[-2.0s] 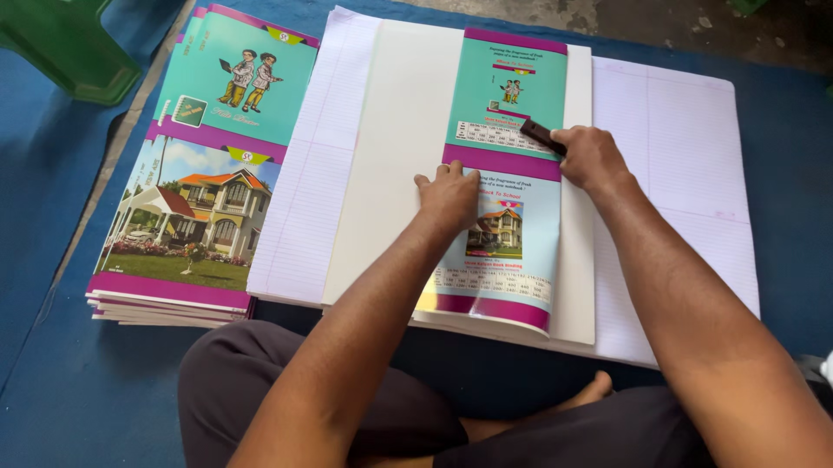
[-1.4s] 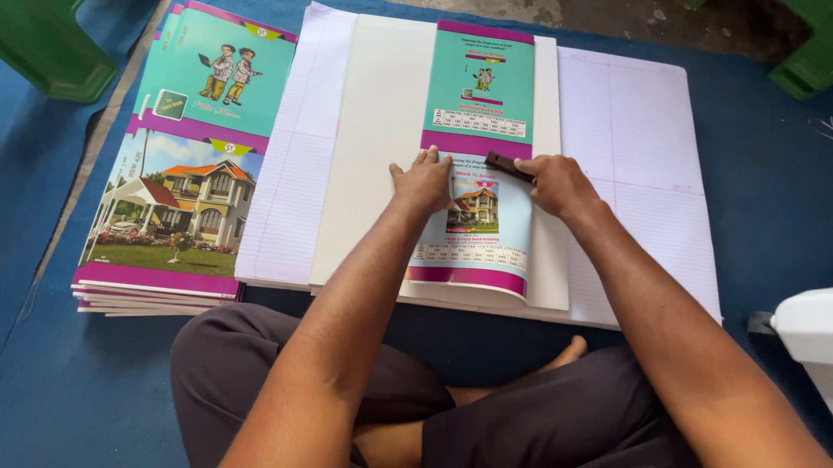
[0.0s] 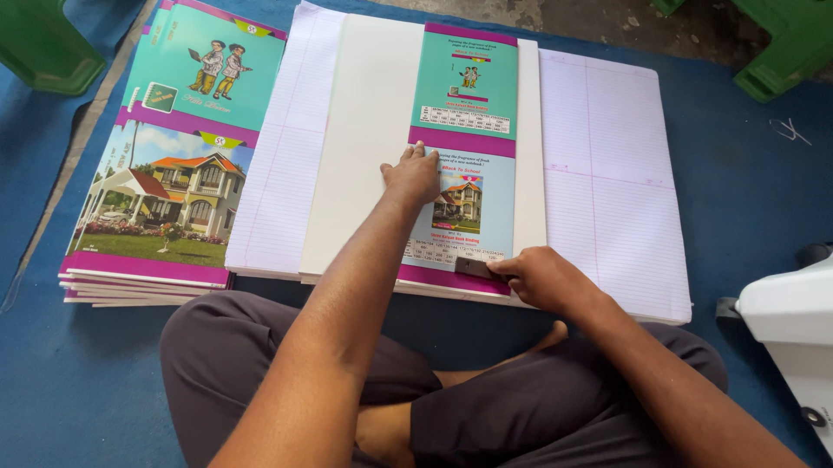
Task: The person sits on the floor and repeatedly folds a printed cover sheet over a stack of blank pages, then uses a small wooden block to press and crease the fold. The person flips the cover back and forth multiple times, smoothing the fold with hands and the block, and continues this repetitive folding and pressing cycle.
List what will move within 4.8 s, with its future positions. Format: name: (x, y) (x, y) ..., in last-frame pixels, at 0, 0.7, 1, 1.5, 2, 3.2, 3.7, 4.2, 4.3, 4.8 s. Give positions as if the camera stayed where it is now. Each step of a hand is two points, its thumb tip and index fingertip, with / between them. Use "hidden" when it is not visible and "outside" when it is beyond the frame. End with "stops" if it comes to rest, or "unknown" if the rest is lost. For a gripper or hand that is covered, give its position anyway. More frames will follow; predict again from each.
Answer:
dark wooden block: (482, 269) (452, 312) (436, 317) (500, 272) (467, 289) stops
printed notebook cover sheet: (462, 151) (433, 186) (405, 249) (402, 239) (397, 233) (390, 243) (390, 255) (357, 262) (353, 264) (342, 239)
left hand: (431, 180)/(435, 148) (412, 225)/(405, 188) (391, 274)/(386, 242) (389, 264)/(383, 232) (385, 256)/(380, 229) (421, 267)/(415, 258) (405, 270)/(399, 252) (355, 260)/(350, 240) (343, 259)/(339, 239) (305, 253)/(302, 232)
right hand: (514, 283)/(490, 265) (479, 324)/(460, 303) (453, 328)/(444, 310) (502, 280)/(511, 263) (466, 264)/(482, 252) (439, 255)/(423, 260) (441, 267)/(428, 272) (441, 268)/(429, 272) (442, 269)/(430, 273) (451, 263)/(441, 267)

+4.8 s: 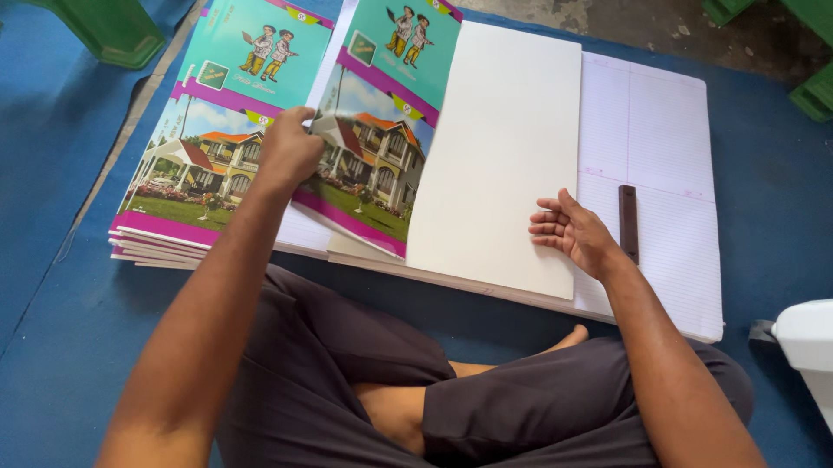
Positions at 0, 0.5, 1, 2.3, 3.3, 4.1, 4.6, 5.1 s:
printed notebook cover sheet: (380, 114) (340, 110) (317, 108) (312, 91) stops
printed notebook cover sheet: (469, 156) (469, 156) (469, 156) (469, 156) (600, 122) (636, 127) (683, 132) (656, 134)
left hand: (315, 141)/(313, 108) (258, 138)/(252, 96) (232, 139)/(234, 113) (443, 160)/(432, 140) (448, 130)/(434, 137) (474, 154)/(468, 141) (496, 167)/(486, 149) (507, 172)/(498, 155)
right hand: (567, 188)/(539, 205) (620, 189)/(587, 205) (690, 198)/(650, 210) (686, 214)/(698, 208) (701, 198)/(694, 177) (751, 192)/(746, 164) outside/(799, 138) (754, 169)/(748, 140)

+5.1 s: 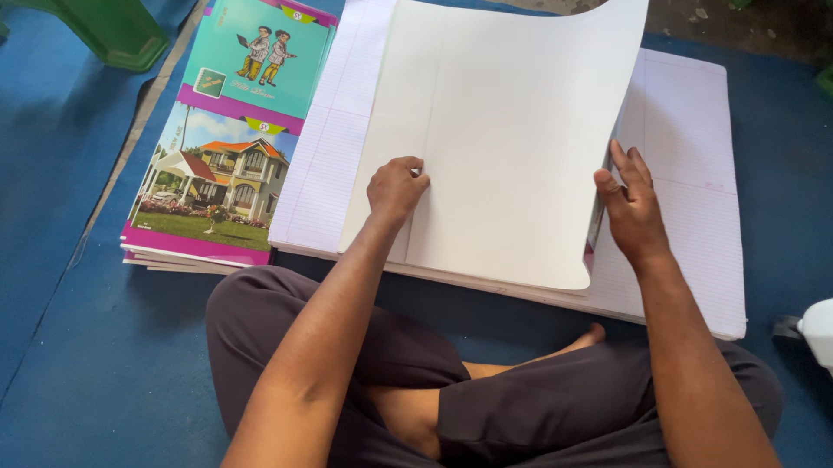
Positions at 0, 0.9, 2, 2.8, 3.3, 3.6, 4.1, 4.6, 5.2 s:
printed notebook cover sheet: (521, 146) (518, 147) (497, 128) (495, 125) (501, 132) stops
left hand: (426, 177)/(421, 163) (432, 183)/(423, 157) (463, 154)/(451, 171) (454, 161)/(444, 170) (453, 174)/(429, 159) (450, 177)/(432, 170) (439, 172)/(430, 167) (432, 168)/(431, 166) (432, 167)/(434, 166)
right hand: (600, 171)/(614, 144) (519, 186)/(545, 143) (453, 209)/(466, 171) (491, 156)/(513, 113) (492, 161)/(518, 117) (483, 165)/(508, 121) (480, 164)/(506, 122) (514, 142)/(529, 110) (512, 145)/(528, 113)

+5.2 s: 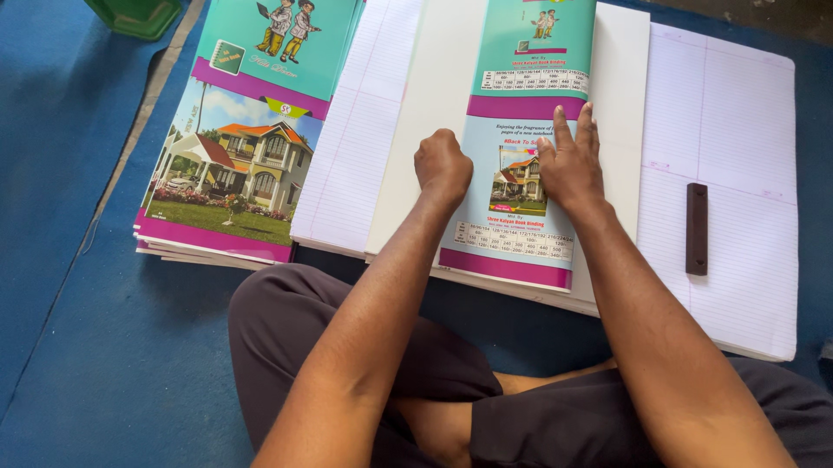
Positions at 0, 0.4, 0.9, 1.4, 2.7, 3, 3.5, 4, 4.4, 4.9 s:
dark wooden block: (696, 229) (696, 229) (696, 229) (696, 229) (696, 229) (696, 229) (674, 192) (555, 172) (565, 146) (567, 100)
printed notebook cover sheet: (525, 124) (524, 126) (522, 127) (518, 136) (514, 133) (508, 136) (510, 135) (515, 136) (518, 134) (521, 149)
left hand: (452, 155)/(454, 154) (464, 156)/(472, 153) (486, 190)/(486, 135) (481, 193)/(487, 155) (480, 179)/(500, 124) (491, 150)/(495, 127) (487, 169)/(498, 129) (507, 123)/(478, 116) (505, 145)/(500, 139) (500, 177)/(505, 140)
right hand: (538, 136)/(558, 103) (537, 139)/(558, 106) (527, 145)/(552, 89) (519, 150)/(539, 108) (647, 170)/(683, 140) (668, 218)/(715, 202) (658, 209)/(673, 178) (576, 201)/(549, 183) (578, 172)/(566, 169) (581, 120)/(577, 117)

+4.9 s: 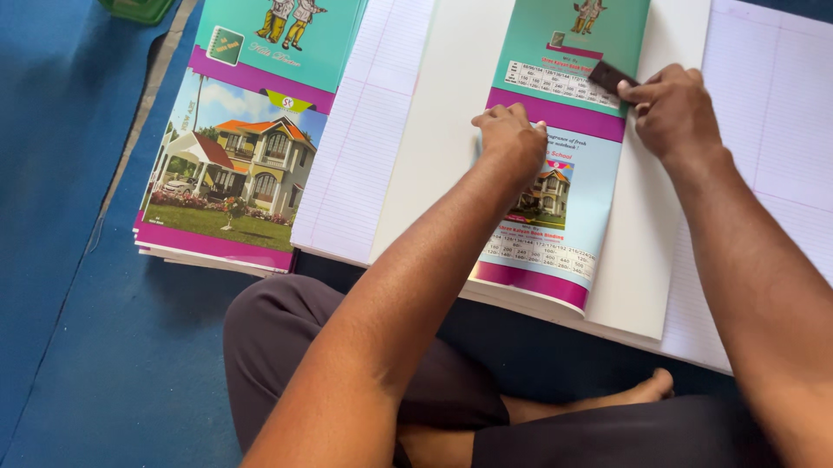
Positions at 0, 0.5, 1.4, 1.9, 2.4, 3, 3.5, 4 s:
dark wooden block: (616, 82) (636, 35) outside (658, 12) (631, 72) (612, 141) (587, 209) (576, 265)
printed notebook cover sheet: (553, 130) (556, 140) (559, 154) (563, 141) (556, 127) (558, 115) (564, 111) (566, 109)
left hand: (529, 161)/(536, 120) (535, 163)/(534, 138) (542, 170)/(536, 149) (546, 161)/(543, 140) (504, 178)/(526, 124) (509, 167)/(524, 112) (510, 160)/(524, 111) (510, 156)/(525, 108)
right hand: (625, 97)/(621, 93) (634, 46)/(633, 41) (663, 12)/outside (666, 45)/(656, 16) (640, 95)/(624, 66) (625, 162)/(603, 132) (604, 213)/(583, 205) (600, 270)/(575, 259)

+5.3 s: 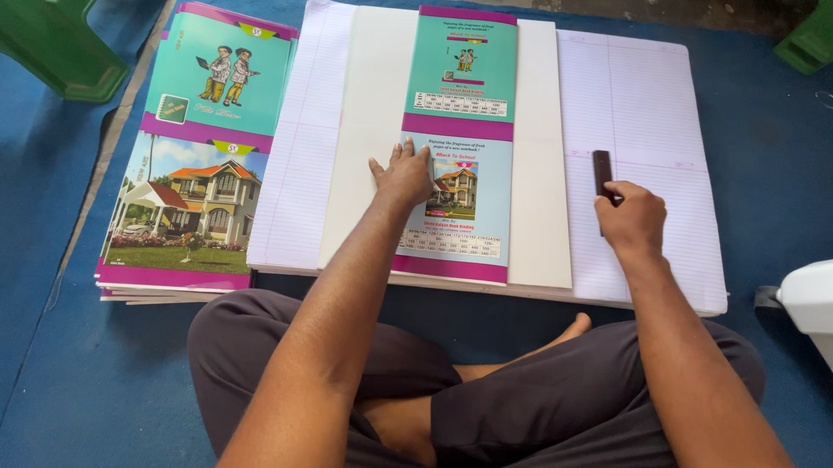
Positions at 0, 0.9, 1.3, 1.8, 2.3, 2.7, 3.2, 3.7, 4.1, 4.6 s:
dark wooden block: (604, 186) (623, 205) stops
printed notebook cover sheet: (457, 138) (455, 136) (454, 134) (455, 130) (450, 109) (411, 120) (356, 116) (320, 122) (256, 127) (211, 143)
left hand: (430, 184)/(427, 142) (458, 196)/(450, 181) (517, 216)/(462, 160) (504, 180)/(481, 191) (463, 139)/(450, 120) (406, 129)/(399, 102) (302, 132)/(298, 101) (252, 158)/(255, 121) (184, 164)/(185, 128) (142, 180)/(143, 150)
right hand: (600, 199)/(608, 184) (522, 186)/(517, 189) (548, 164)/(521, 178) (551, 163)/(528, 176) (551, 166)/(531, 177) (552, 167)/(535, 177) (553, 168)/(538, 178) (556, 171)/(544, 180) (560, 173)/(548, 181) (569, 176)/(555, 183)

